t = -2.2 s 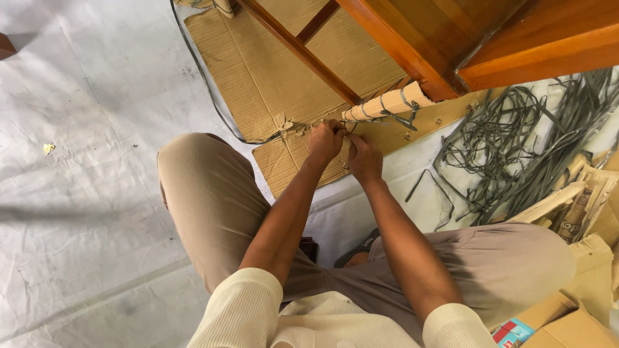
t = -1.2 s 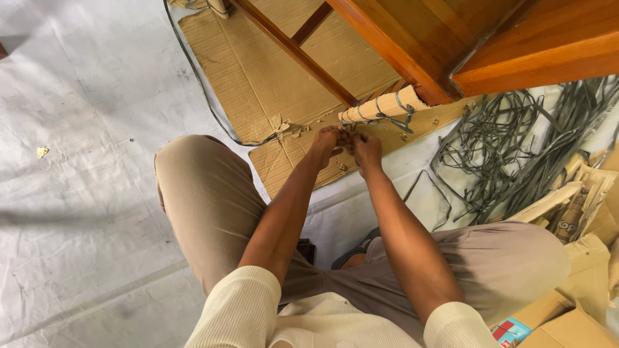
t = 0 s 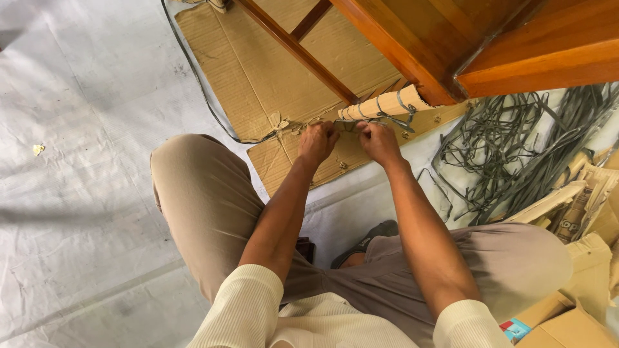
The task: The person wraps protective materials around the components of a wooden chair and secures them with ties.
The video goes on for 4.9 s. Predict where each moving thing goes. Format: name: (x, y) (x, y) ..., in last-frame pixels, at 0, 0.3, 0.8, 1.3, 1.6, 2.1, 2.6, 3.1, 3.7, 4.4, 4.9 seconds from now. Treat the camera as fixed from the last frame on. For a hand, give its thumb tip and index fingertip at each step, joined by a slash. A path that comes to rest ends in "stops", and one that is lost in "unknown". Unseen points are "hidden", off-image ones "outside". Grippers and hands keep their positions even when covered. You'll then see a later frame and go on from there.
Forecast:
left hand: (338, 133)/(333, 133) (331, 128)/(331, 128) (330, 122)/(328, 125) (344, 139)/(342, 141) (351, 139)/(349, 136) (345, 122)/(342, 121) (343, 119)/(341, 120) (345, 116)/(342, 123) (343, 116)/(342, 123) (341, 118)/(342, 122) (340, 116)/(339, 116)
right hand: (360, 132)/(360, 132) (367, 123)/(369, 124) (372, 123)/(370, 121) (354, 132)/(350, 125) (353, 133)/(350, 123) (350, 130)/(351, 126) (347, 130)/(343, 129) (350, 125)/(349, 127) (348, 126)/(348, 123) (347, 126)/(344, 125) (348, 127)/(349, 124)

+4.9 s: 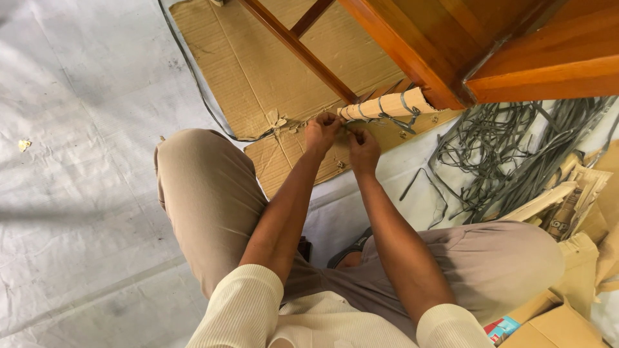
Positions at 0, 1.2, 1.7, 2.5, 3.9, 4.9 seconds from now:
wooden chair: (450, 48) (450, 48) (450, 48) outside outside outside
gray plastic tie: (345, 125) (351, 123) (355, 118) (400, 111) stops
left hand: (342, 120)/(340, 120) (329, 113)/(330, 114) (327, 100)/(328, 100) outside outside outside
right hand: (349, 131)/(350, 129) (349, 147)/(350, 146) (382, 126)/(369, 132) (486, 47)/outside (483, 36)/(552, 4) (549, 22)/outside

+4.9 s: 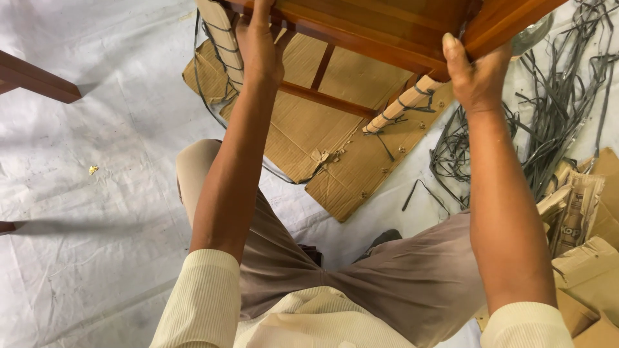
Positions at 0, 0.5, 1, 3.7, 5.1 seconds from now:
wooden chair: (382, 31) (390, 34) (387, 12) (370, 7) (391, 37)
left hand: outside (287, 7)/(281, 5) (335, 125)/(335, 124) unknown
right hand: (449, 40)/(476, 11) (470, 40)/(491, 17) (485, 23)/outside (480, 45)/(498, 14) (489, 164)/(487, 162)

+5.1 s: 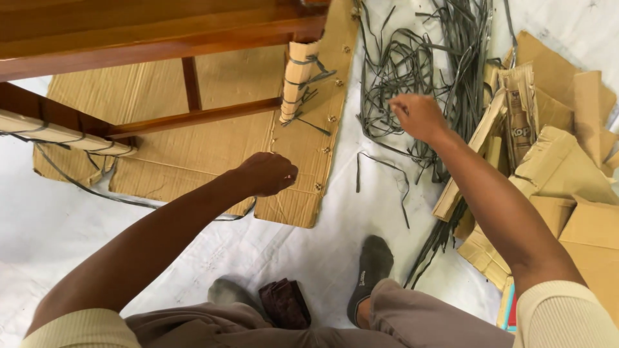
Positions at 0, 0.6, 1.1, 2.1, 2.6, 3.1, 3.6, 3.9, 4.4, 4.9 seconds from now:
folded cardboard strip: hidden hidden (497, 169) (505, 172) (387, 170) (259, 167) (206, 118) (198, 107) (200, 103) (206, 115)
left hand: (291, 182)/(286, 181) (261, 191)/(257, 191) (264, 200)/(264, 198) (288, 202)/(286, 200) (312, 197)/(319, 182) (238, 172)/(237, 158) (178, 117)/(185, 108) (169, 108)/(171, 95) (188, 121)/(169, 88) (188, 133)/(179, 95)
right hand: (392, 106)/(390, 104) (402, 141)/(392, 139) (409, 157)/(412, 152) (512, 168)/(518, 165) (371, 165)/(373, 168) (284, 172)/(266, 159) (261, 107)/(227, 95) (249, 99)/(208, 89) (253, 93)/(218, 78) (247, 128)/(227, 94)

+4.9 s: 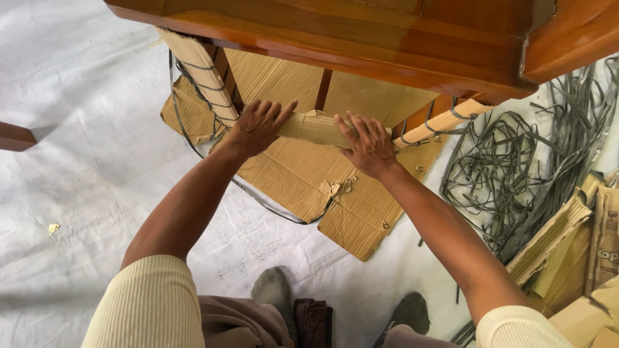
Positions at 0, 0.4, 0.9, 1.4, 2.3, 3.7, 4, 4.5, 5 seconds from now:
folded cardboard strip: (314, 129) (314, 124) (313, 123) (317, 123) (329, 141) (324, 135) stops
gray plastic tie: hidden hidden hidden hidden hidden (427, 176) (399, 174) (385, 194) (382, 168)
left hand: (282, 135)/(293, 101) (281, 128)/(280, 114) (281, 124)/(277, 114) (283, 128)/(279, 116) (325, 156)/(315, 116) (409, 190)/(418, 166) (390, 172)/(380, 168) (365, 156)/(369, 141) (365, 148)/(369, 135)
right hand: (338, 152)/(338, 117) (343, 138)/(349, 119) (344, 138)/(351, 123) (346, 139)/(356, 129) (383, 185)/(386, 155) (435, 189)/(425, 191) (408, 177)/(404, 177) (384, 194)/(388, 201) (378, 158)/(377, 162)

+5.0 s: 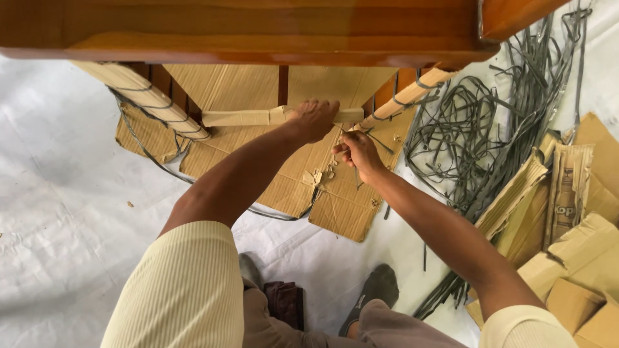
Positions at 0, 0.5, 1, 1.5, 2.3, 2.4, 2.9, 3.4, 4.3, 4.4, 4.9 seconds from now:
gray plastic tie: (348, 145) (346, 143) (347, 133) (353, 124) (351, 121) (350, 119) (351, 124) stops
left hand: (329, 125)/(332, 110) (347, 120)/(333, 115) (348, 105)/(344, 105) (353, 106)/(351, 107) (344, 132)/(348, 127) (344, 131)/(348, 128) (351, 112)/(344, 114) (349, 107)/(344, 109) (350, 102)/(347, 105) (351, 102)/(348, 105) (352, 111)/(348, 113)
right hand: (343, 135)/(343, 139) (347, 130)/(345, 132) (346, 133)/(342, 134) (358, 128)/(348, 136) (359, 97)/(348, 102) (359, 96)/(347, 100) (356, 144)/(346, 147) (339, 131)/(338, 132) (338, 134)/(335, 140) (341, 136)/(337, 143) (348, 149)/(351, 154)

